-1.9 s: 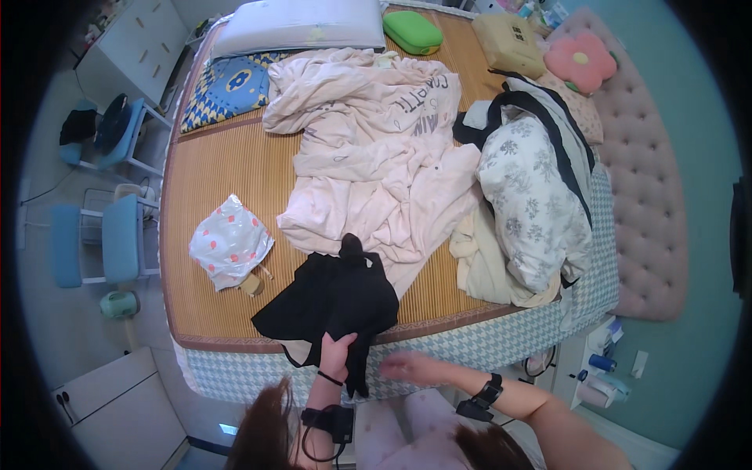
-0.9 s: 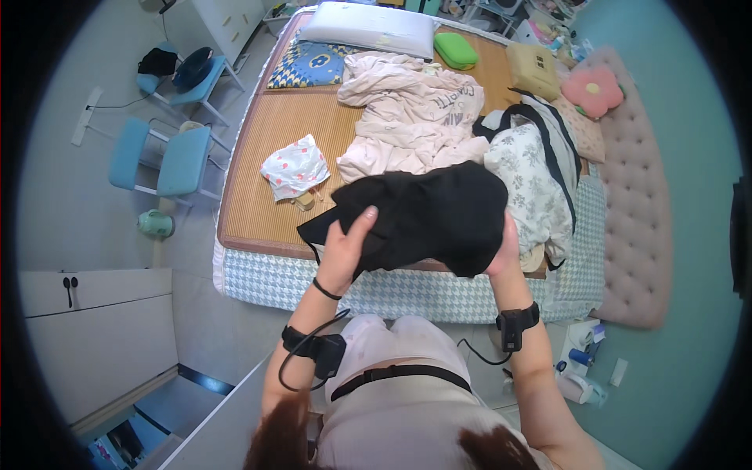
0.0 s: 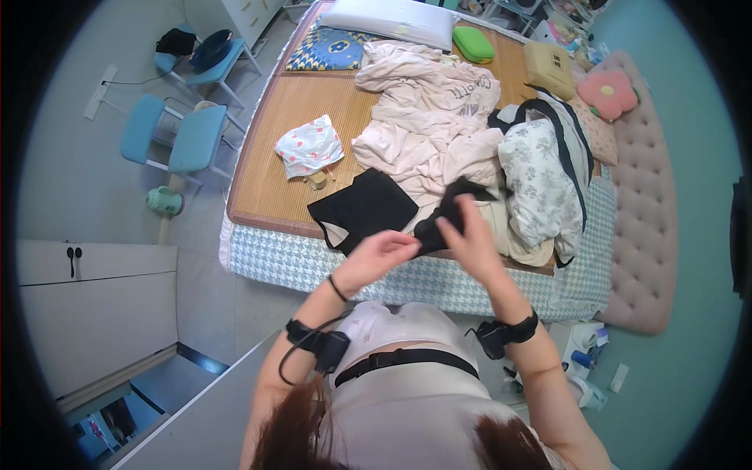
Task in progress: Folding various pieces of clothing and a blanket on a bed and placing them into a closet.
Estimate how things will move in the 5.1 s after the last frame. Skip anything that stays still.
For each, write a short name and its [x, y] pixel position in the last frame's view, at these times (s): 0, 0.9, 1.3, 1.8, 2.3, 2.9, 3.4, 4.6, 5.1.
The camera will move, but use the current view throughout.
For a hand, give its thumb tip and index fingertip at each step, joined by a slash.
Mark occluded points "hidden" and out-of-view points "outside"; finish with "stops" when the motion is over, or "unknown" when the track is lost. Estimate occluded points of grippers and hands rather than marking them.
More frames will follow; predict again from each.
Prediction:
black top: [449, 209] [399, 248] [375, 232] [387, 237] [397, 228] [401, 246] [410, 284] [418, 260] [418, 260]
left hand: [406, 245]/[408, 240] [355, 276]/[373, 244] [357, 257]/[356, 234] [320, 238]/[323, 231] [328, 212]/[329, 214] [343, 244]/[342, 232] [363, 255]/[361, 251] [331, 250]/[326, 248] [351, 240]/[352, 240]
right hand: [445, 223]/[455, 202] [442, 247]/[438, 225] [455, 238]/[454, 241] [480, 225]/[476, 208] [484, 232]/[474, 223] [470, 253]/[469, 235] [463, 257]/[466, 251] [379, 193]/[384, 188] [421, 183]/[428, 179]

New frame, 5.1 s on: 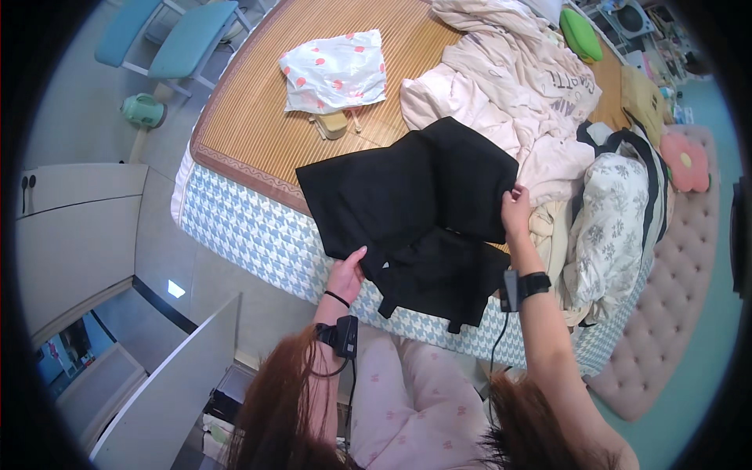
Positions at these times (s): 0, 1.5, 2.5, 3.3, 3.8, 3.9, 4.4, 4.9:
black pants: [411, 188] [370, 201] [520, 213] hidden hidden hidden hidden hidden
left hand: [361, 249]/[362, 245] [304, 272]/[295, 259] [243, 268]/[229, 262] unknown
right hand: [505, 190]/[513, 186] [327, 246]/[346, 207] [625, 255]/[622, 242] unknown

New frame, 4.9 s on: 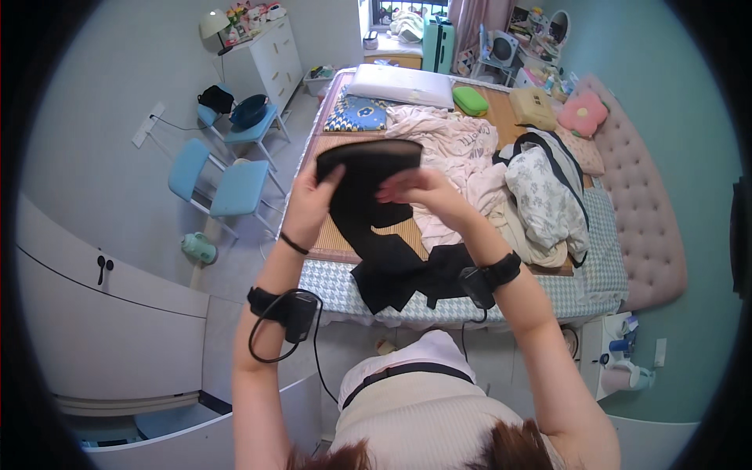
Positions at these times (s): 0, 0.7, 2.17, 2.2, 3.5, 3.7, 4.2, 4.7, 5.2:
black pants: [362, 209] [168, 333] [272, 339] [273, 334] [326, 264] [345, 256] [388, 233] [420, 182] [405, 238]
left hand: [345, 170]/[350, 161] [81, 360]/[79, 337] [252, 363]/[249, 340] [245, 357]/[246, 337] [298, 255]/[295, 245] [323, 261]/[314, 244] [359, 203]/[357, 195] [391, 217]/[396, 210] [393, 262]/[391, 257]
right hand: [397, 198]/[386, 190] [250, 284]/[237, 266] [290, 266]/[280, 275] [290, 261]/[280, 270] [347, 226]/[337, 213] [363, 232]/[356, 218] [414, 194]/[412, 189] [448, 211]/[444, 204] [425, 255]/[425, 251]

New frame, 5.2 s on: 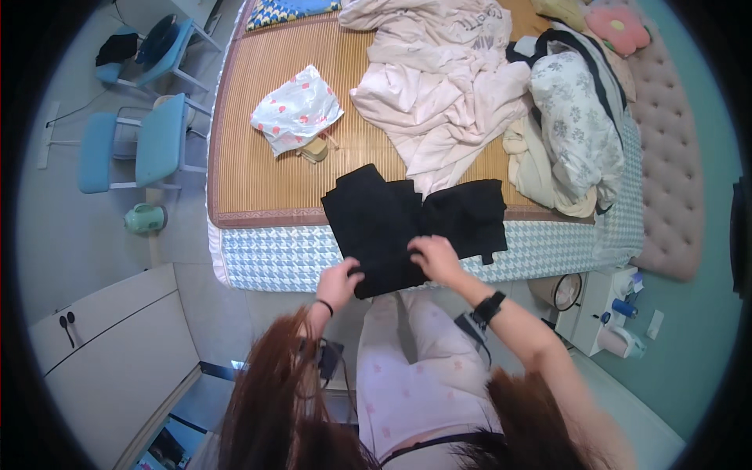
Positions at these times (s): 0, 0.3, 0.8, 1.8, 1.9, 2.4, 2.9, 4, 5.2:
black top: [465, 219] [465, 219] [465, 219] [454, 175] [440, 162] [377, 180] [348, 184] stops
black pants: [376, 229] [378, 213] [373, 193] [373, 193] [373, 193] [373, 193] [373, 193] hidden hidden
white plastic bag with pink print: [296, 109] [296, 109] [296, 109] [296, 109] [296, 109] [296, 109] [296, 109] [305, 117] [324, 157]
beige strappy shoes: [314, 149] [314, 149] [314, 149] [314, 149] [314, 149] [314, 149] [314, 149] [334, 139] [334, 177]
left hand: [361, 276]/[357, 266] [345, 190]/[339, 185] [380, 205]/[375, 184] [360, 206]/[354, 205] [353, 210]/[348, 211] [357, 215]/[353, 209] [371, 222]/[363, 202] [287, 127]/[287, 127] [286, 166]/[285, 165]
right hand: [415, 259]/[414, 251] [388, 181]/[389, 173] [381, 191]/[378, 173] [469, 173]/[474, 166] [450, 172]/[455, 158] [380, 226]/[383, 207] [372, 193]/[373, 175] [313, 107]/[309, 116] [329, 137]/[336, 137]

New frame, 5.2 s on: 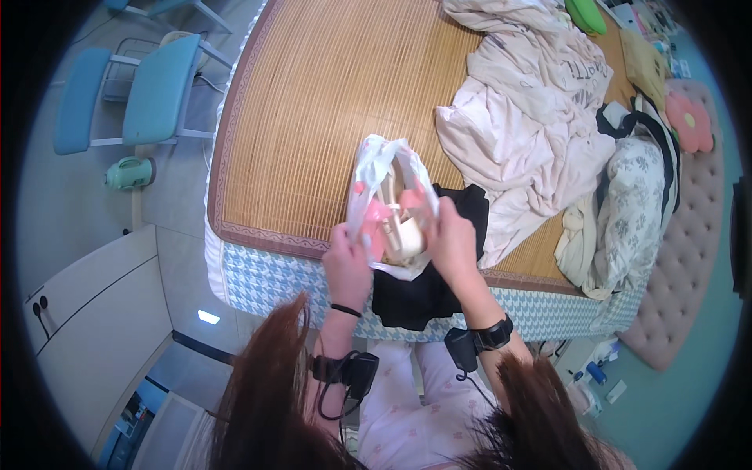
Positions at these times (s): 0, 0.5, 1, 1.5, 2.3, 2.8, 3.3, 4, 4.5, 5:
black top: [429, 286] [429, 286] [429, 286] [429, 286] [429, 286] [429, 286] [429, 286] [429, 286] [436, 244] [453, 252]
white plastic bag with pink print: [391, 200] [390, 207] [389, 206] [393, 213] [382, 206] [378, 205] [387, 201] [379, 203] [345, 242] [408, 278]
beige strappy shoes: [398, 229] [393, 240] [392, 243] [387, 243] hidden hidden hidden hidden hidden hidden
left hand: [355, 235]/[352, 230] [369, 223]/[361, 232] [381, 235]/[373, 212] [366, 235]/[359, 232] [400, 259]/[399, 243] [381, 245]/[372, 231] [371, 216]/[362, 211] [387, 235]/[357, 201] [354, 257]/[348, 235] [410, 299]/[404, 281]
right hand: [435, 214]/[444, 216] [423, 215]/[425, 222] [419, 246]/[410, 218] [421, 243]/[423, 232] [377, 230]/[382, 229] [394, 223]/[382, 208] [386, 216]/[386, 206] [373, 212]/[368, 191] [455, 251]/[482, 247] [453, 280]/[455, 278]

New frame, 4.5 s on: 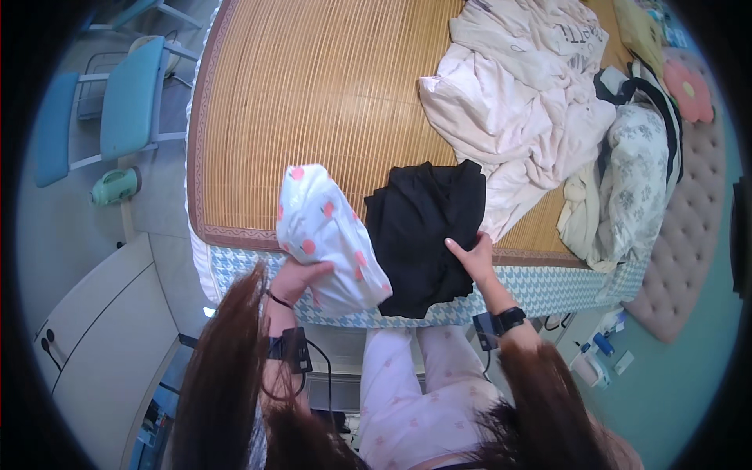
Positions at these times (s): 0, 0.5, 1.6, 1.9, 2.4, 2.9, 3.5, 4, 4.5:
black top: [428, 235] [443, 254] [316, 463] [273, 424] [233, 382] [247, 358] [254, 358] stops
black pants: [376, 217] hidden hidden hidden [261, 391] [273, 372] hidden hidden hidden
white plastic bag with pink print: [329, 241] [399, 280] [346, 453] [305, 432] [264, 409] [286, 399] [282, 388] [274, 391] [261, 393]
left hand: [336, 264]/[329, 237] [402, 300]/[395, 278] [356, 461]/[359, 443] [309, 435]/[313, 422] [266, 413]/[267, 403] [290, 401]/[295, 392] [285, 390]/[288, 382] [274, 391]/[278, 385] [258, 396]/[265, 390]
right hand: [448, 242]/[477, 234] [448, 275]/[450, 270] [354, 453]/[344, 432] [297, 418]/[294, 403] [246, 380]/[244, 367] [256, 362]/[260, 356] [250, 356]/[239, 352] [251, 368]/[237, 363] [264, 396]/[264, 386]

